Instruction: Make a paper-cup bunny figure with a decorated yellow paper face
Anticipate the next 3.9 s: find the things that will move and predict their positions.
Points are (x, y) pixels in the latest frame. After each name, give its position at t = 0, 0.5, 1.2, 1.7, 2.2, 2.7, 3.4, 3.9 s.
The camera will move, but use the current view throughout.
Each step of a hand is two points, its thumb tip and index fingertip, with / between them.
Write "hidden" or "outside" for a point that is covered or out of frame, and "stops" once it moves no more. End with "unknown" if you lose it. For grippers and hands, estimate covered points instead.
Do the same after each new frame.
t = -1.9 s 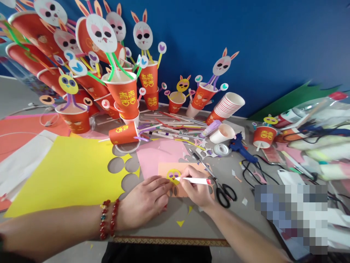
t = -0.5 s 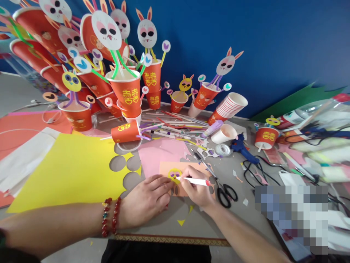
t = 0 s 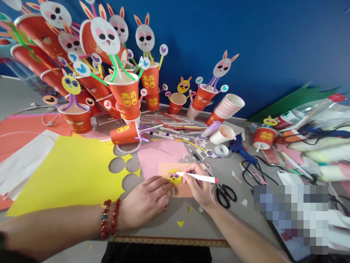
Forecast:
white marker with red end: (200, 178) (203, 181) (209, 189) (195, 203) (188, 206) (177, 199) (166, 206) (170, 192)
red marker cap: hidden hidden (162, 196) (163, 194) (163, 201) (159, 197) (156, 192) (153, 189)
left hand: (168, 204)/(167, 201) (167, 203)/(167, 201) (168, 199)/(173, 195) (172, 201)/(172, 196) (174, 213)/(174, 204) (172, 211)/(163, 204) (160, 202)/(164, 203) (157, 200)/(167, 183)
right hand: (185, 171)/(185, 176) (190, 173)/(188, 174) (199, 183)/(194, 186) (186, 202)/(185, 205) (177, 208)/(171, 204) (193, 198)/(191, 207) (178, 209)/(176, 218) (189, 192)/(193, 204)

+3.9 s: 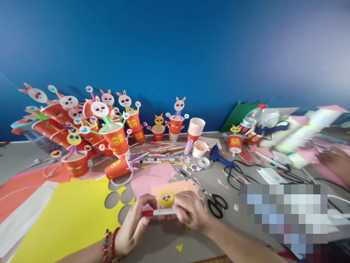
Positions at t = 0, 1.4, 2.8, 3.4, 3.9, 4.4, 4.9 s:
white marker with red end: (162, 212) (198, 173) stops
red marker cap: (147, 213) (191, 165) stops
peach paper sheet with cutouts: (177, 190) (176, 197) (180, 197) stops
left hand: (146, 216)/(155, 201) (160, 224)/(167, 218) (158, 225)/(168, 217) (156, 216)/(161, 219) (148, 200)/(151, 198) (166, 210)/(167, 191) (168, 205)/(172, 190)
right hand: (174, 204)/(181, 216) (186, 198)/(178, 194) (214, 189)/(210, 185) (222, 189)/(219, 185) (217, 187)/(210, 184) (203, 187)/(206, 193) (197, 211)/(191, 213)

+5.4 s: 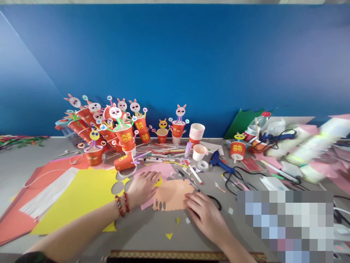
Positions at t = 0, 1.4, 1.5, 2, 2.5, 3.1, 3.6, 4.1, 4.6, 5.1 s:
peach paper sheet with cutouts: (174, 195) (175, 195) (175, 195) (175, 195) (175, 195) (175, 195) (175, 195) (177, 194) (188, 198) (181, 190)
black gel pen: (188, 180) (188, 180) (188, 180) (188, 180) (202, 185) (201, 183) (200, 182) (201, 181) (216, 176) (214, 175)
left hand: (156, 187)/(161, 176) (152, 206)/(156, 209) (154, 214)/(161, 213) outside/(180, 238) (165, 202)/(166, 182) (164, 199)/(161, 182) (166, 200)/(161, 180) (166, 197)/(164, 179) (171, 194)/(167, 197) (164, 186)/(160, 193)
right hand: (190, 205)/(184, 206) (201, 185)/(202, 189) (200, 187)/(201, 191) (198, 187)/(200, 191) (209, 191)/(208, 196) (207, 188)/(206, 191) (208, 188)/(205, 191) (209, 188)/(207, 192) (223, 187)/(219, 189) (222, 188)/(219, 189)

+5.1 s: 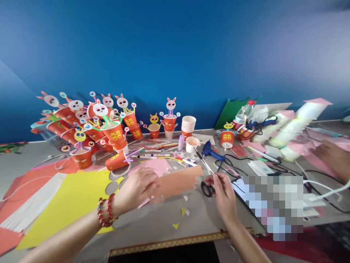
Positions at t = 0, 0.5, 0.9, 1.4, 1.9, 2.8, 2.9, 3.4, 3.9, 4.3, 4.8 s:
peach paper sheet with cutouts: (176, 183) (168, 192) (164, 188) stops
black gel pen: (207, 165) (206, 168) (202, 168) (197, 172) (189, 192) (180, 199) (180, 199) (180, 197) (187, 195) (173, 200) (175, 197)
left hand: (160, 181)/(156, 189) (156, 186)/(155, 183) (155, 186)/(154, 182) (158, 192)/(160, 180) (173, 188)/(173, 190) (148, 222)/(157, 202) (147, 225)/(156, 202) (147, 228)/(159, 206) (147, 227)/(158, 207) (146, 228)/(157, 206) (146, 224)/(156, 207)
right hand: (215, 176)/(212, 178) (213, 176)/(210, 178) (211, 177)/(209, 179) (205, 180)/(204, 182) (190, 199)/(187, 190) (170, 196)/(168, 197) (168, 196)/(168, 198) (170, 194)/(168, 193) (178, 190)/(175, 190) (163, 198)/(162, 200) (165, 195)/(166, 203)

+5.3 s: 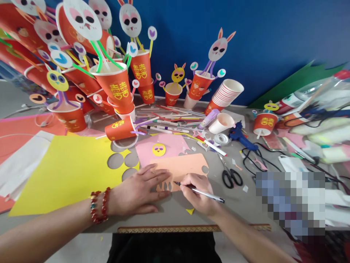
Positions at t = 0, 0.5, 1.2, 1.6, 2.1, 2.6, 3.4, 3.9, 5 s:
right hand: (183, 184)/(185, 192) (184, 184)/(186, 192) (184, 183)/(186, 192) (184, 184)/(187, 193) (183, 186)/(187, 194) (185, 188)/(187, 196) (188, 188)/(191, 197) (184, 184)/(187, 191) (184, 183)/(187, 191)

